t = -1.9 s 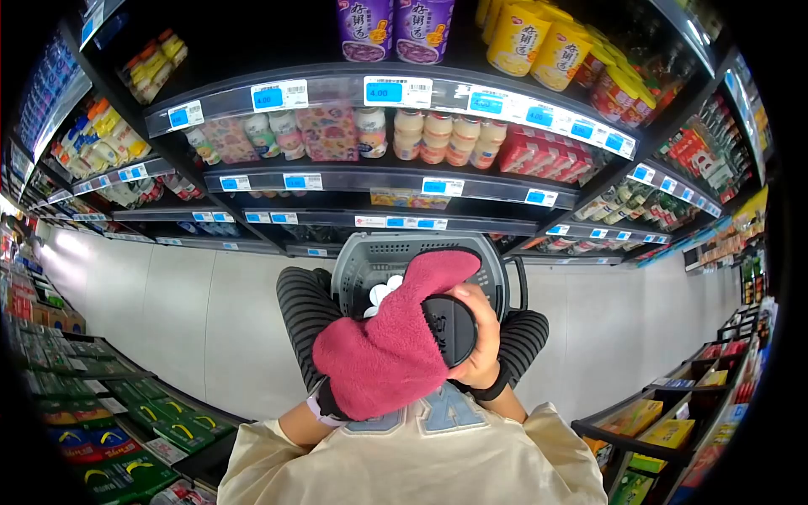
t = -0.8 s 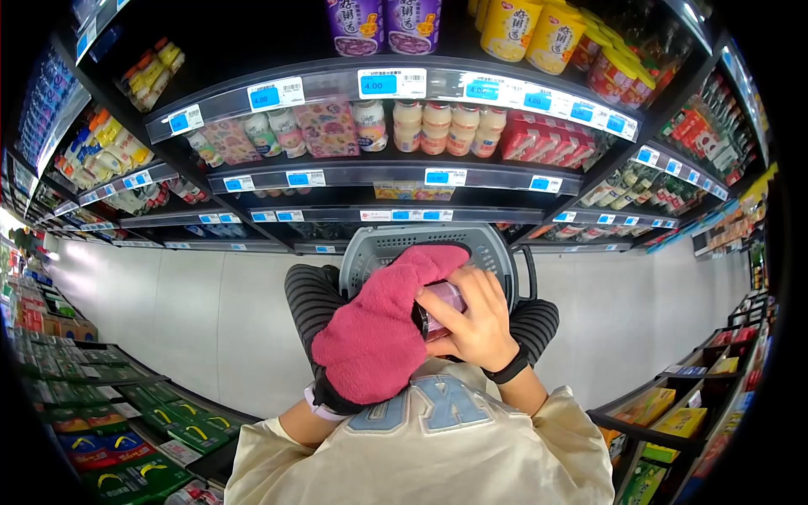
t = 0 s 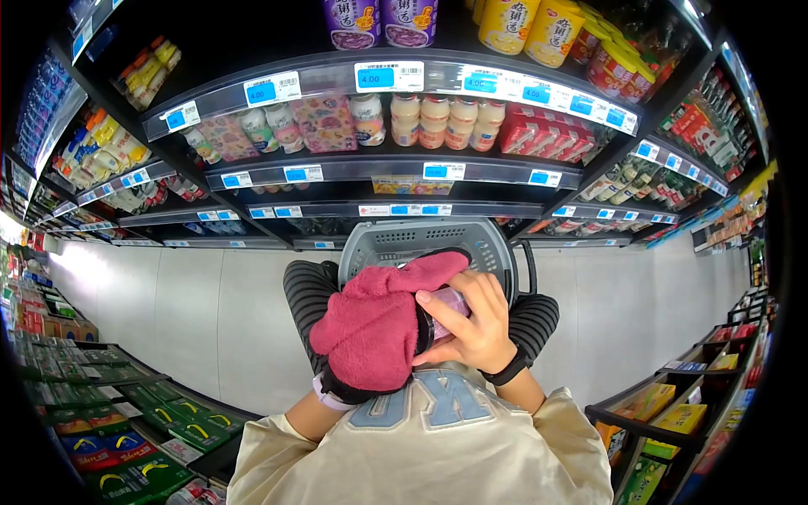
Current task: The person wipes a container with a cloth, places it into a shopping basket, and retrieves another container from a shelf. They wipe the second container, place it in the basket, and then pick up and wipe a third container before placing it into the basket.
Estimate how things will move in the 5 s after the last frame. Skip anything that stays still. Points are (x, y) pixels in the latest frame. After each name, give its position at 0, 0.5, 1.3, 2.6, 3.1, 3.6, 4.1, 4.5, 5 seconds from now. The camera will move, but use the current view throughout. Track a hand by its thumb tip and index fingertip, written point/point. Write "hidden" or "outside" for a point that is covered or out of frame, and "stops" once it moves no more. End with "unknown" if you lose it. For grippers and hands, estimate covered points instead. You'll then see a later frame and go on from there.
pink cleaning cloth: (372, 326) (381, 329) (380, 330) (378, 327) (364, 319) (392, 315) (380, 323) (320, 304) (289, 323)
dark red porridge cup with black lid: (441, 316) (448, 308) (444, 313) (437, 351) (429, 346) (470, 279) (431, 278) (380, 197) (275, 24)
left hand: (448, 323)/(451, 261) (430, 320)/(431, 272) (433, 331)/(431, 277) (425, 354)/(433, 305) (428, 335)/(442, 291) (444, 318)/(434, 264) (436, 309)/(436, 267) (348, 297)/(355, 298) (317, 310)/(320, 318)
right hand: (412, 355)/(414, 292) (421, 354)/(432, 278) (428, 353)/(442, 266) (407, 381)/(428, 308) (405, 373)/(436, 311) (453, 329)/(487, 249) (407, 316)/(450, 235) (334, 230)/(367, 135) (244, 31)/outside

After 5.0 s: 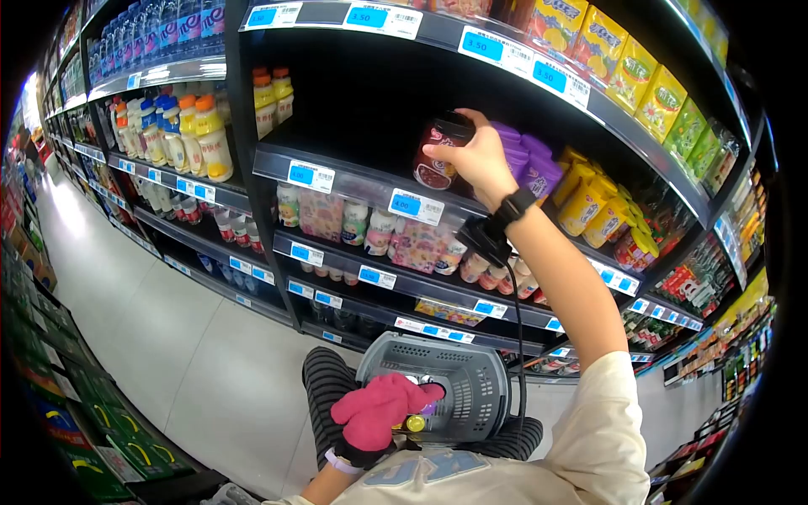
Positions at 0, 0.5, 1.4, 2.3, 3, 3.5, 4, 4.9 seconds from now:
pink cleaning cloth: (379, 407) (378, 410) (378, 428) (417, 411) (418, 415) (438, 409) (446, 434) (452, 434)
dark red porridge cup with black lid: (441, 151) (443, 158) hidden (441, 171) stops
pale yellow porridge cup with white lid: hidden hidden (416, 402) (465, 407) (493, 420) (499, 427) (490, 443) (493, 443)
left hand: (412, 400)/(413, 406) (420, 408)/(413, 413) (403, 426)/(399, 408) (442, 420)/(448, 390) (452, 408)/(448, 394) (469, 408)/(467, 385) (442, 446)/(479, 424) (463, 453)/(480, 409)
right hand: (426, 147)/(452, 114) (432, 149)/(463, 111) (415, 415)/(423, 390) (469, 426)/(481, 387) (453, 441)/(516, 400) (460, 453)/(515, 402) (458, 464)/(500, 420) (454, 470)/(514, 406)

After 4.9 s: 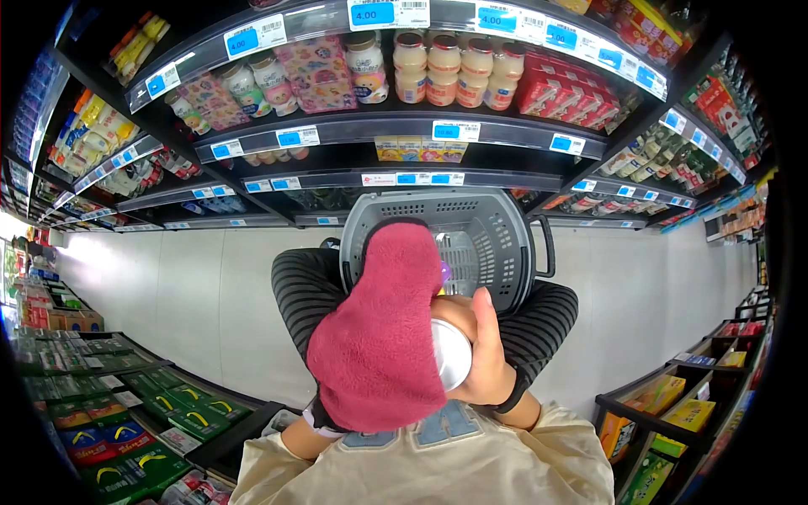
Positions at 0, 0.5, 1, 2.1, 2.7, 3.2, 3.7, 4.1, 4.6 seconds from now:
pink cleaning cloth: (381, 335) (383, 334) (385, 349) (353, 322) (305, 296) (266, 284) (252, 270) (257, 271) (286, 280)
pale yellow porridge cup with white lid: (448, 351) (435, 354) (437, 347) (381, 345) (197, 151) outside outside outside hidden
left hand: (414, 361)/(416, 291) (417, 336)/(412, 267) (419, 348)/(420, 287) (400, 332)/(402, 284) (316, 274)/(315, 268) (276, 269)/(272, 263) (260, 247)/(259, 244) (272, 249)/(262, 244) (307, 263)/(291, 254)
right hand: (404, 388)/(466, 287) (412, 383)/(456, 293) (412, 379)/(438, 283) (362, 375)/(369, 304) (200, 210)/(188, 97) outside outside outside (190, 119)/(165, 42)

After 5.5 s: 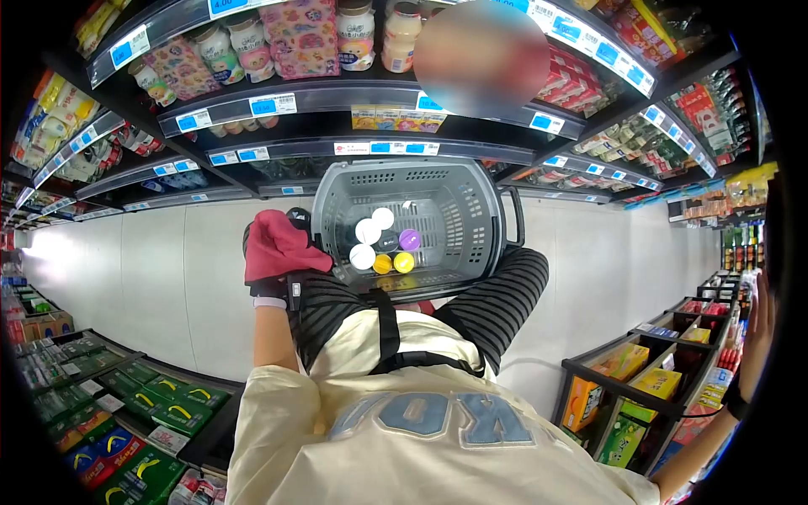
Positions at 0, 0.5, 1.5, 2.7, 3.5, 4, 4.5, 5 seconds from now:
pink cleaning cloth: (280, 247) (275, 245) (309, 229) (396, 287) (402, 292) (420, 301) (407, 300) (413, 302)
pale yellow porridge cup with white lid: (367, 231) (367, 231) (400, 224) (463, 295) (461, 296) (466, 283) (464, 293) (465, 308)
left hand: (273, 221)/(284, 220) (288, 226)/(282, 218) (350, 228)/(352, 206) (419, 288)/(431, 241) (420, 270)/(421, 241) (435, 285)/(433, 255) (432, 279)/(449, 229) (453, 301)/(457, 257)
right hand: (756, 304)/(761, 273) (374, 246)/(368, 231) (412, 246)/(411, 204) (432, 323)/(466, 254) (435, 318)/(453, 258) (442, 294)/(462, 246) (434, 316)/(463, 255) (432, 326)/(459, 267)

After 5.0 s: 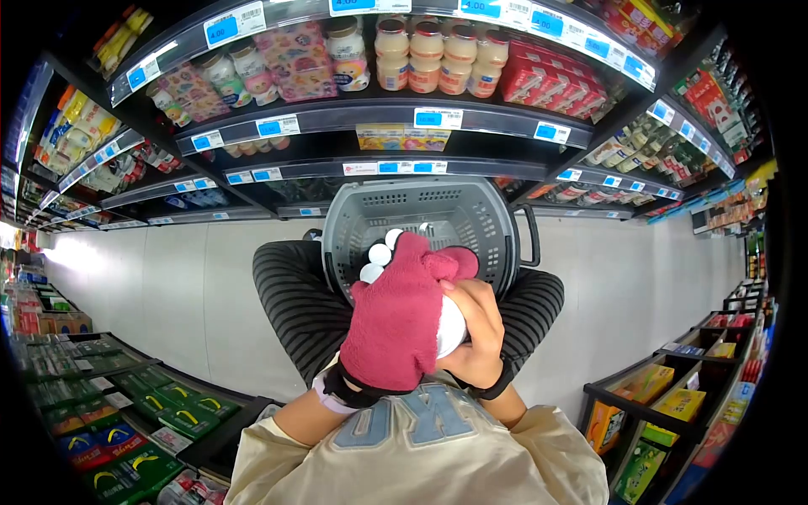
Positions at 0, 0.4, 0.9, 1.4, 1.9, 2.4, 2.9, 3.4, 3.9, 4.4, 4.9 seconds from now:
pink cleaning cloth: (395, 316) (389, 314) (350, 310) (270, 268) (256, 260) (249, 253) (254, 251) (256, 252) (278, 257) stops
pale yellow porridge cup with white lid: (449, 324) (450, 312) (394, 265) (127, 135) outside outside outside outside hidden hidden hidden
left hand: (439, 317)/(441, 270) (451, 333)/(455, 265) (403, 312)/(388, 238) (287, 256)/(284, 245) (270, 239)/(274, 229) (268, 241)/(268, 234) (274, 241)/(274, 235) (276, 237)/(273, 234) (294, 244)/(286, 238) (316, 252)/(320, 234) (307, 251)/(316, 243)
right hand: (418, 343)/(441, 281) (418, 339)/(452, 267) (387, 306)/(405, 209) (137, 184)/(118, 78) outside outside outside outside (251, 158)/(216, 144) (624, 339)/(622, 323) (385, 289)/(383, 274)

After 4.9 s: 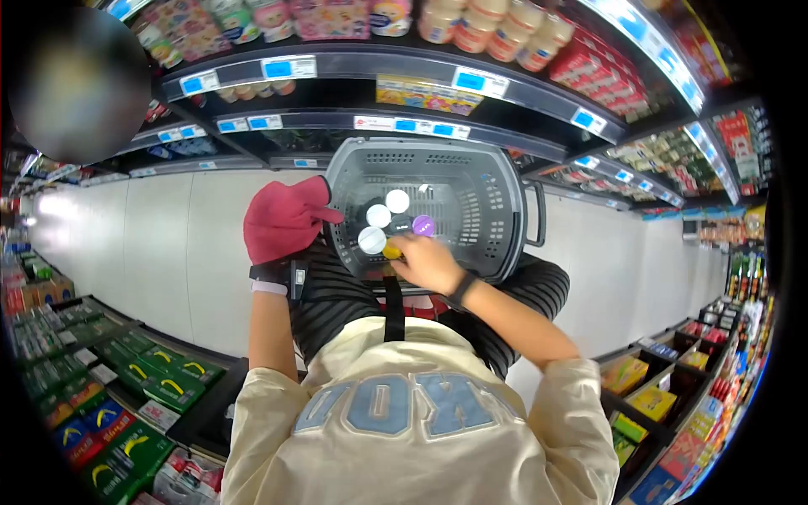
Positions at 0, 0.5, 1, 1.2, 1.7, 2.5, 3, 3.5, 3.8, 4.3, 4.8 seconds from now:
pink cleaning cloth: (285, 218) (272, 222) (336, 205) (429, 221) (444, 273) (416, 283) (396, 306) (425, 300) (427, 305) (429, 301) (424, 320)
pale yellow porridge cup with white lid: (371, 240) (382, 232) (441, 248) (473, 268) (496, 290) (503, 284) (466, 299) (492, 279) (486, 306) (493, 268) (490, 293)
left hand: (313, 216)/(324, 207) (299, 218)/(294, 204) (364, 192)/(372, 160) (469, 255)/(455, 191) (483, 284)/(467, 222) (458, 290)/(456, 239) (461, 332)/(454, 256) (486, 304)/(471, 244) (492, 319)/(494, 253) (483, 291)/(474, 236) (468, 336)/(478, 281)
right hand: (396, 261)/(395, 244) (372, 246)/(377, 216) (446, 275)/(466, 217) (446, 291)/(502, 230) (447, 298)/(514, 245) (461, 313)/(529, 243) (490, 322)/(477, 249) (486, 312)/(518, 251) (498, 333)/(495, 251) (457, 303)/(519, 241) (441, 323)/(536, 270)

